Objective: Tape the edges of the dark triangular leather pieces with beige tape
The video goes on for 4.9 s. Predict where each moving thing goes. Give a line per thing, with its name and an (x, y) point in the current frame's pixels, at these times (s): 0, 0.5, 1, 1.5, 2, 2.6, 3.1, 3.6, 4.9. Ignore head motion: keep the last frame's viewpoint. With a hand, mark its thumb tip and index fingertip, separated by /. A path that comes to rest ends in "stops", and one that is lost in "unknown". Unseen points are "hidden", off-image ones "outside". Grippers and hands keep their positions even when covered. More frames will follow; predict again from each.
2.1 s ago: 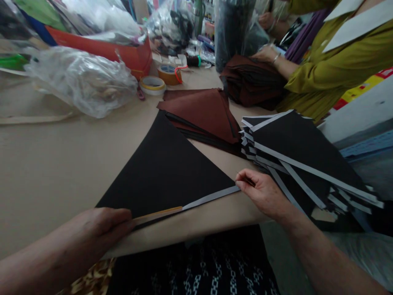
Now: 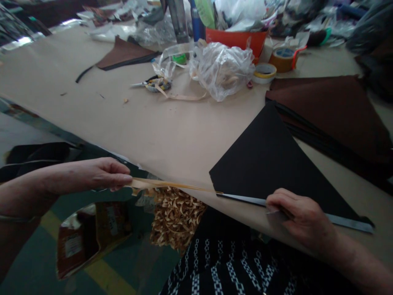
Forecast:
beige tape strip: (166, 184) (154, 183) (146, 181) (145, 178) (144, 173) (207, 193) (205, 192) (205, 186) (129, 201)
yellow-handled blade: (284, 211) (269, 212) (262, 210) (232, 213) (229, 204) (227, 205) (226, 209) (226, 209) (230, 204)
left hand: (133, 180)/(116, 190) (118, 177)/(100, 191) (113, 171)/(95, 187) (115, 171)/(99, 183) (116, 153)/(120, 151) (203, 200)/(195, 193) (198, 192)/(193, 191) (198, 190)/(195, 189) (126, 210)/(138, 225)
right hand: (272, 211)/(268, 214) (276, 211)/(254, 204) (273, 209)/(250, 201) (238, 207)/(226, 203) (231, 205)/(217, 189) (222, 198)/(217, 194) (222, 200)/(215, 184) (222, 200)/(216, 184) (229, 209)/(236, 227)

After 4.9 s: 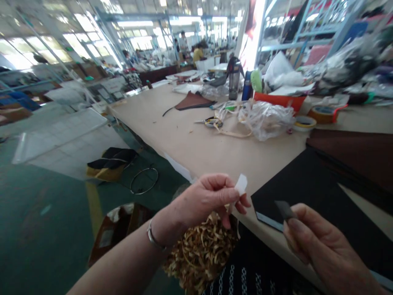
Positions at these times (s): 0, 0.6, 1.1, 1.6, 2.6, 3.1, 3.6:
beige tape strip: (239, 187) (233, 198) (237, 202) (220, 208) (241, 128) (271, 94) hidden
yellow-handled blade: (287, 215) (260, 214) (239, 207) (324, 170) (247, 189) (313, 161) hidden
left hand: (242, 190)/(241, 202) (234, 204)/(229, 218) (234, 211)/(237, 218) (218, 216)/(215, 226) unknown
right hand: (289, 216)/(291, 236) (255, 227)/(264, 238) (244, 212)/(249, 222) (310, 174)/(322, 186) (230, 200)/(231, 196) unknown

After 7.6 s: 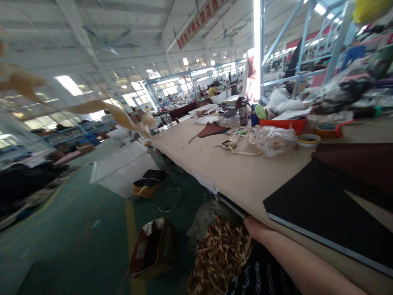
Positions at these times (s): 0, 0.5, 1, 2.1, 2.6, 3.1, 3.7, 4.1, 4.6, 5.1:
black triangular leather piece: (319, 205) (319, 205) (319, 205) (350, 278) (348, 254) stops
beige tape strip: hidden hidden (264, 179) (332, 230) (340, 229) (335, 224) (341, 231) (341, 223) (322, 208) (317, 206)
yellow-handled blade: hidden (294, 248) (364, 206) outside (375, 232) (367, 241) (376, 248) outside outside outside
right hand: (234, 225)/(235, 218) (305, 253)/(295, 254) (364, 210)/(358, 203) outside (349, 229)/(355, 237) (349, 232)/(352, 239) (360, 243)/(357, 246) outside outside outside

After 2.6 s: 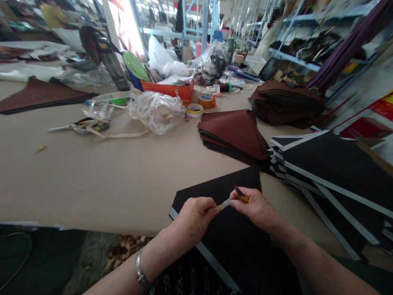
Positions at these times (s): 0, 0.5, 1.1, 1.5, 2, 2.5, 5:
beige tape strip: (223, 205) (220, 200) (224, 206) (224, 196) (212, 183) (209, 183) (112, 217)
yellow-handled blade: (241, 195) (238, 205) (243, 210) (261, 174) (262, 157) (259, 157) (260, 161)
left hand: (218, 209)/(211, 223) (216, 200)/(222, 189) (219, 206)/(226, 208) (214, 205)/(210, 211) (202, 188)/(196, 198) (197, 187)/(191, 197) (43, 245)/(23, 266)
right hand: (229, 202)/(232, 205) (229, 203)/(231, 209) (235, 210)/(234, 216) (251, 179)/(254, 183) (257, 162)/(258, 165) (255, 160)/(256, 165) (257, 164)/(258, 163)

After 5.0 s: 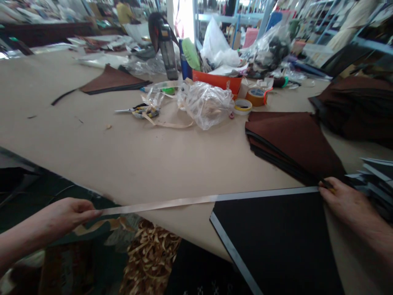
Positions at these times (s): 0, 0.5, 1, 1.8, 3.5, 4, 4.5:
black triangular leather piece: (279, 239) (279, 239) (279, 239) (279, 239) (260, 239) (305, 219) outside
beige tape strip: (157, 206) (155, 206) (162, 204) (186, 232) (204, 192) hidden hidden
yellow-handled blade: (327, 185) (225, 194) (229, 192) (242, 193) (350, 228) outside outside
left hand: (104, 212)/(90, 224) (106, 212)/(94, 225) (143, 191)/(142, 191) (208, 199)/(203, 199) (204, 188)/(200, 195) unknown
right hand: (321, 187)/(321, 186) (223, 196)/(225, 201) (232, 196)/(232, 206) (246, 187)/(231, 194) (339, 232)/(334, 233) outside outside

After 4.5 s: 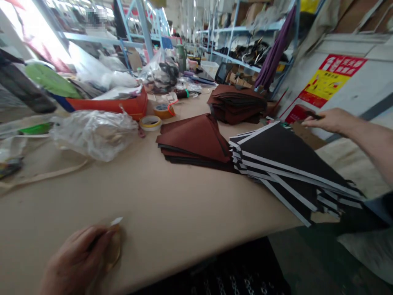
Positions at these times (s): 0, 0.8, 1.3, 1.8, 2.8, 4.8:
brown-and-black triangular leather piece: (195, 136) (189, 135) (179, 107) (179, 202) (172, 197) (172, 197)
beige tape strip: hidden (112, 240) (112, 244) (48, 270) (168, 242) (175, 238)
right hand: (294, 119)/(304, 122) (209, 155)/(206, 154) (208, 82)/(206, 81) (139, 121)/(147, 123) (195, 210)/(190, 207) (239, 193)/(237, 190)

